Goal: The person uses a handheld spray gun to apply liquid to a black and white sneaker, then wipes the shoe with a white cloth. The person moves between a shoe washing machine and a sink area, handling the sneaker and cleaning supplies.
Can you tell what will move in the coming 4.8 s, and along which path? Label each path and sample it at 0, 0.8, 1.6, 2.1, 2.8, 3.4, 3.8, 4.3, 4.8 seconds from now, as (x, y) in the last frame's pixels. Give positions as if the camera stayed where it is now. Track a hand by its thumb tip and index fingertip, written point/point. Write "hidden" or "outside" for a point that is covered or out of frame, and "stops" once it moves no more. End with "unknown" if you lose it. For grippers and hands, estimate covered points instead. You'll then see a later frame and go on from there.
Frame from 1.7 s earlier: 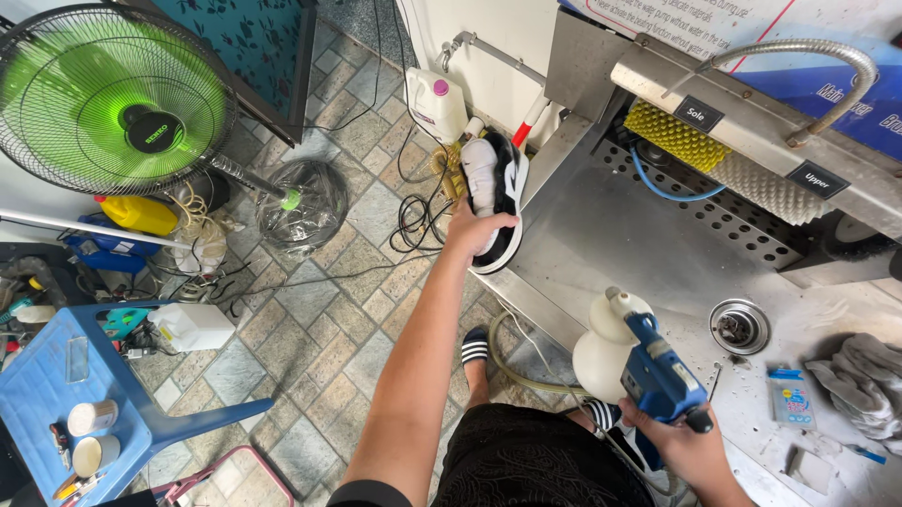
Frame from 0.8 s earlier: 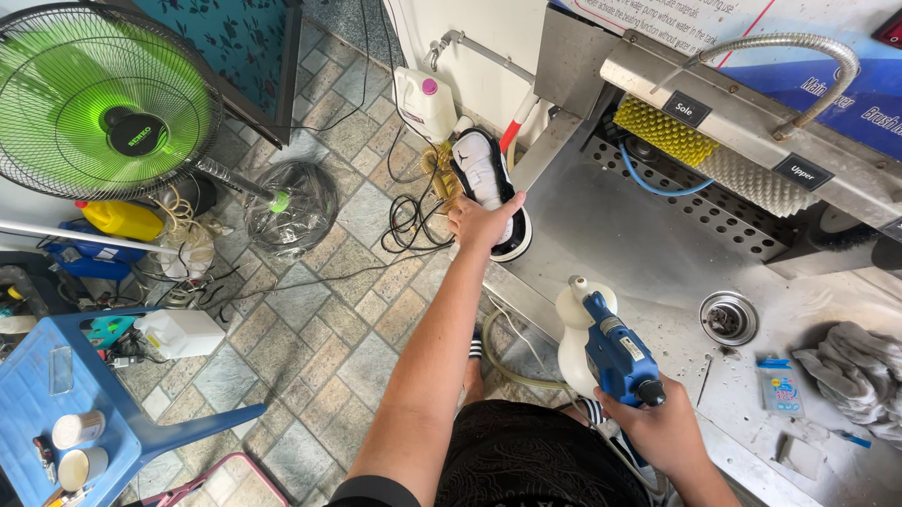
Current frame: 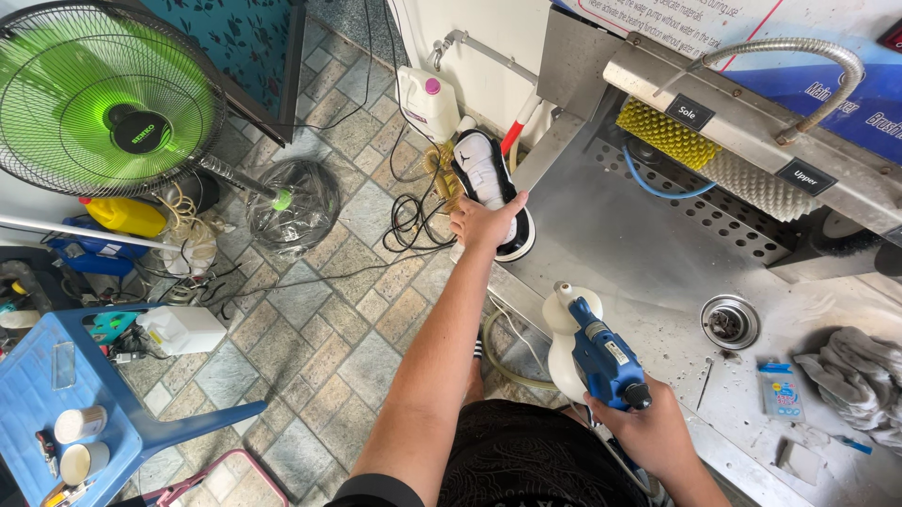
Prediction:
black and white sneaker: (492, 194) (493, 195) (492, 194) (493, 195) (492, 194) (493, 194) (480, 228) (486, 239) (489, 240)
blue spray gun with white bottle: (595, 353) (588, 356) (590, 352) (591, 352) (586, 354) (610, 355) (639, 366) (643, 378) (653, 390)
left hand: (528, 198)/(457, 202) (529, 200)/(458, 201) (530, 199)/(458, 202) (529, 198)/(457, 201) (528, 198)/(457, 202) (528, 211)/(457, 199) (516, 244)/(457, 226) (481, 294)/(521, 262) (483, 303)/(527, 264)
right hand: (587, 399)/(599, 393) (581, 402)/(589, 397) (580, 397)/(590, 395) (584, 400)/(592, 394) (577, 400)/(586, 390) (599, 402)/(607, 397) (621, 409)/(630, 392) (624, 415)/(629, 404) (630, 424)/(639, 414)

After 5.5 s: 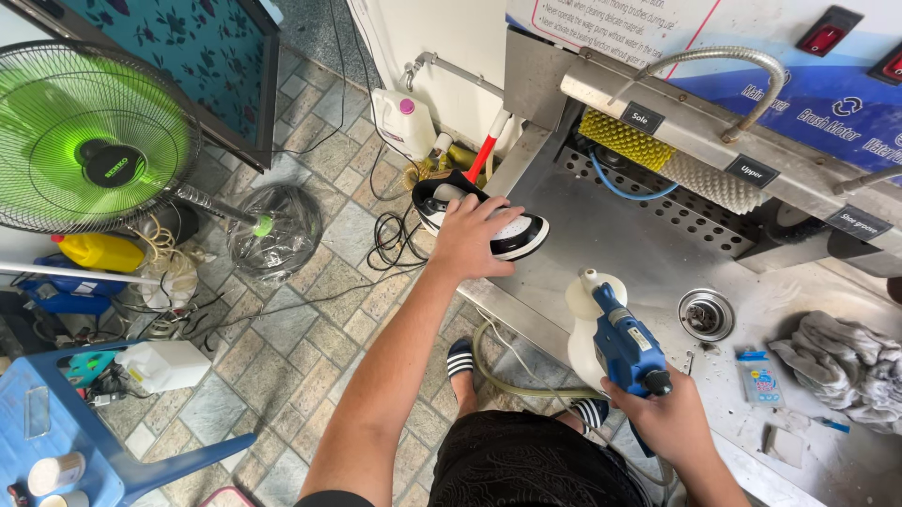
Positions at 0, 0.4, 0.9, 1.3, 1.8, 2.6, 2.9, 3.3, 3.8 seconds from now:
black and white sneaker: (481, 221) (482, 220) (479, 221) (480, 220) (480, 220) (481, 217) (467, 237) (461, 246) (404, 258)
blue spray gun with white bottle: (616, 339) (611, 335) (604, 336) (600, 339) (601, 335) (598, 340) (622, 345) (617, 343) (565, 326)
left hand: (506, 270)/(521, 210) (507, 270)/(522, 212) (506, 270)/(518, 212) (508, 270)/(520, 210) (508, 268)/(520, 208) (511, 266)/(522, 206) (481, 302)/(502, 247) (469, 312)/(489, 273) (402, 320)/(404, 293)
right hand: (609, 387)/(620, 376) (604, 381)/(616, 367) (597, 383)/(607, 374) (592, 387)/(602, 375) (594, 383)/(604, 372) (590, 386)/(601, 378) (603, 387)/(610, 385) (596, 377)/(604, 364) (541, 352)/(547, 344)

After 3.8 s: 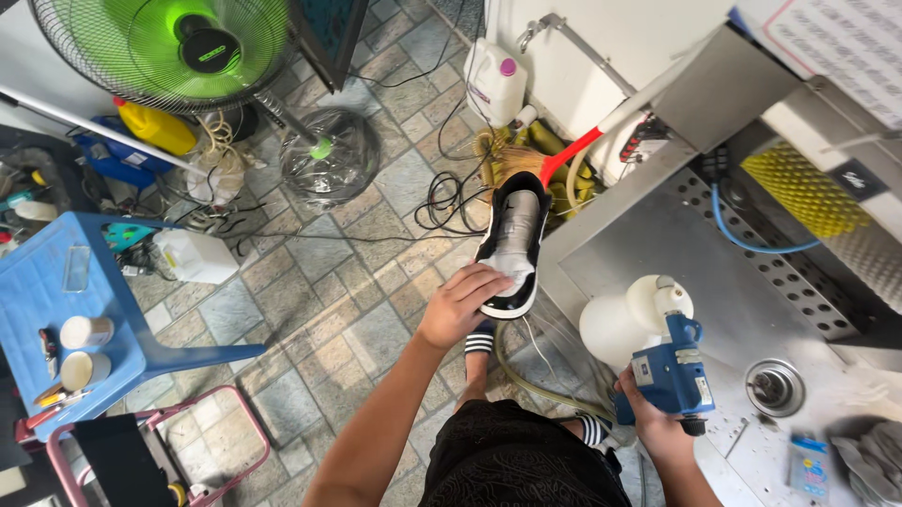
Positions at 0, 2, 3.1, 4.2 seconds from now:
black and white sneaker: (513, 244) (641, 289) outside outside
left hand: (490, 305)/(508, 281) (536, 258)/(531, 241) outside outside

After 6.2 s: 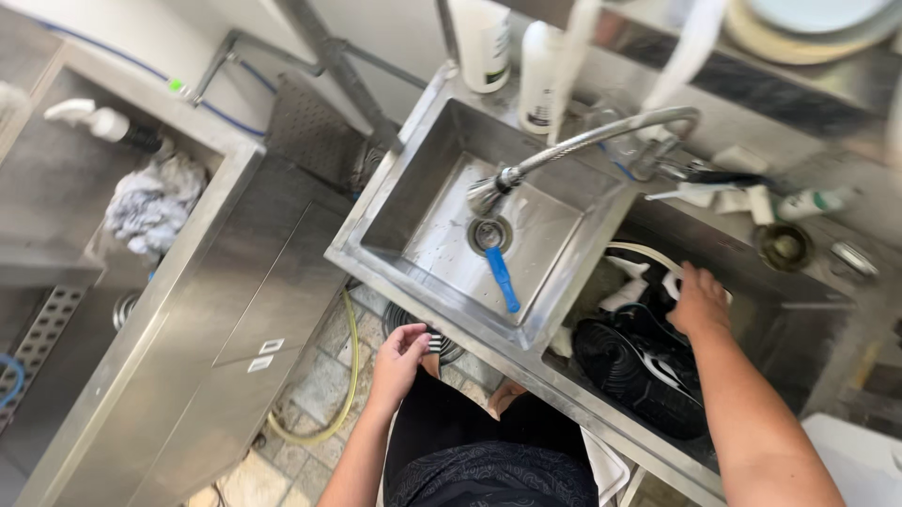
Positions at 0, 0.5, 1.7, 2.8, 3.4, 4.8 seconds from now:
black and white sneaker: (655, 282) (683, 288) (719, 303) (604, 326) (529, 303) (380, 356)
small white cleaning sponge: (561, 342) (561, 342) (561, 342) hidden hidden (663, 387)
left hand: (428, 338)/(428, 328) (513, 331)/(513, 321) (646, 340)/(647, 345) (555, 353)/(556, 319) (488, 341)/(491, 318) (373, 389)/(369, 372)
right hand: (671, 317)/(688, 261) (699, 306)/(727, 290) (712, 329)/(753, 309) (661, 299)/(675, 293) (656, 341)/(678, 339) (674, 356)/(672, 352)

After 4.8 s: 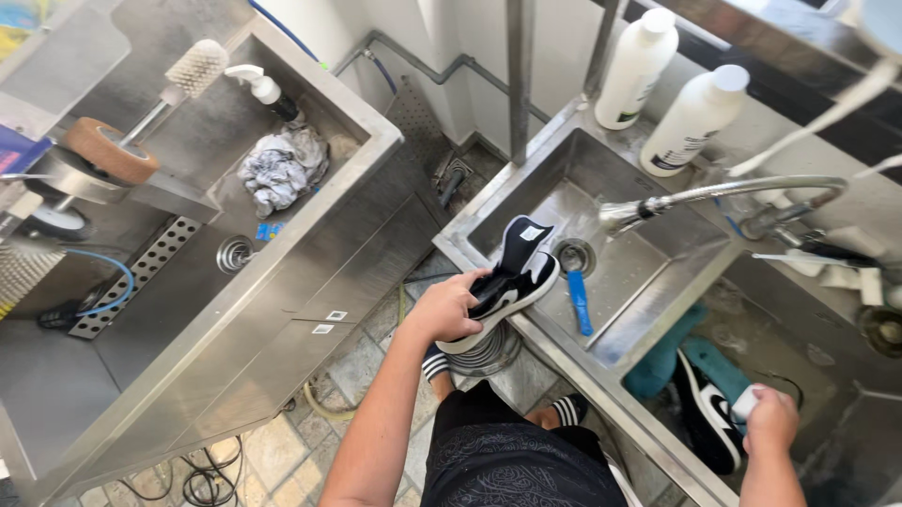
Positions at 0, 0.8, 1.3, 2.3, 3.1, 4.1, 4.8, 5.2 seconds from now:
black and white sneaker: (502, 293) (507, 267) (565, 253) (462, 241) (470, 248) (457, 248) (459, 251) (462, 254)
small white cleaning sponge: (747, 403) (653, 356) (658, 320) (525, 274) (481, 267) (510, 246) (490, 250) (494, 256)
left hand: (477, 330)/(473, 316) (482, 281)/(493, 271) (517, 262)/(539, 260) (409, 282)/(412, 272) (451, 212)/(476, 234) (470, 257)/(467, 247) (479, 266)/(481, 243) (479, 270)/(484, 247)
right hand: (760, 378)/(755, 376) (668, 356)/(671, 340) (667, 308)/(655, 298) (506, 272)/(532, 257) (465, 277)/(460, 251) (492, 252)/(499, 235) (477, 252)/(484, 237) (481, 257)/(484, 241)

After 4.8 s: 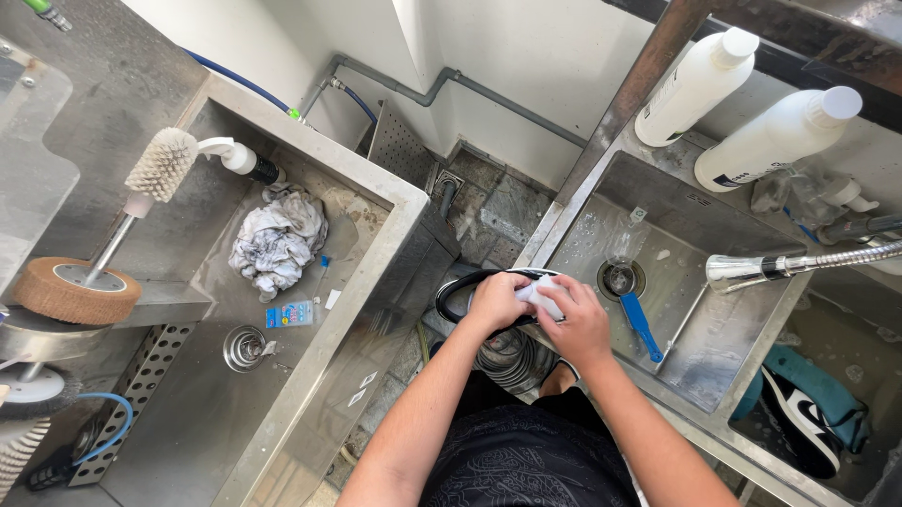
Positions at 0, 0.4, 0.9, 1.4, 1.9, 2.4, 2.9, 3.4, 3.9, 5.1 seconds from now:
black and white sneaker: (507, 297) (508, 298) (512, 300) (522, 294) (520, 293) (523, 287) (520, 286) (515, 286) (516, 287) (514, 295)
small white cleaning sponge: (547, 294) (552, 300) (568, 309) (583, 286) (581, 275) (583, 269) (589, 272) (576, 273) (569, 276) (566, 275)
left hand: (535, 311)/(528, 283) (533, 313)/(530, 285) (540, 301)/(535, 287) (555, 312)/(542, 278) (544, 305)/(549, 284) (543, 304)/(552, 283) (550, 309)/(538, 285) (542, 306)/(551, 268) (540, 304)/(552, 269) (543, 299)/(556, 259)
right hand: (543, 305)/(546, 288) (548, 310)/(548, 293) (568, 326)/(560, 310) (575, 300)/(572, 284) (572, 291)/(568, 276) (579, 288)/(573, 274) (583, 284)/(579, 270) (573, 287)/(570, 271) (571, 296)/(563, 279) (556, 287)/(557, 269)

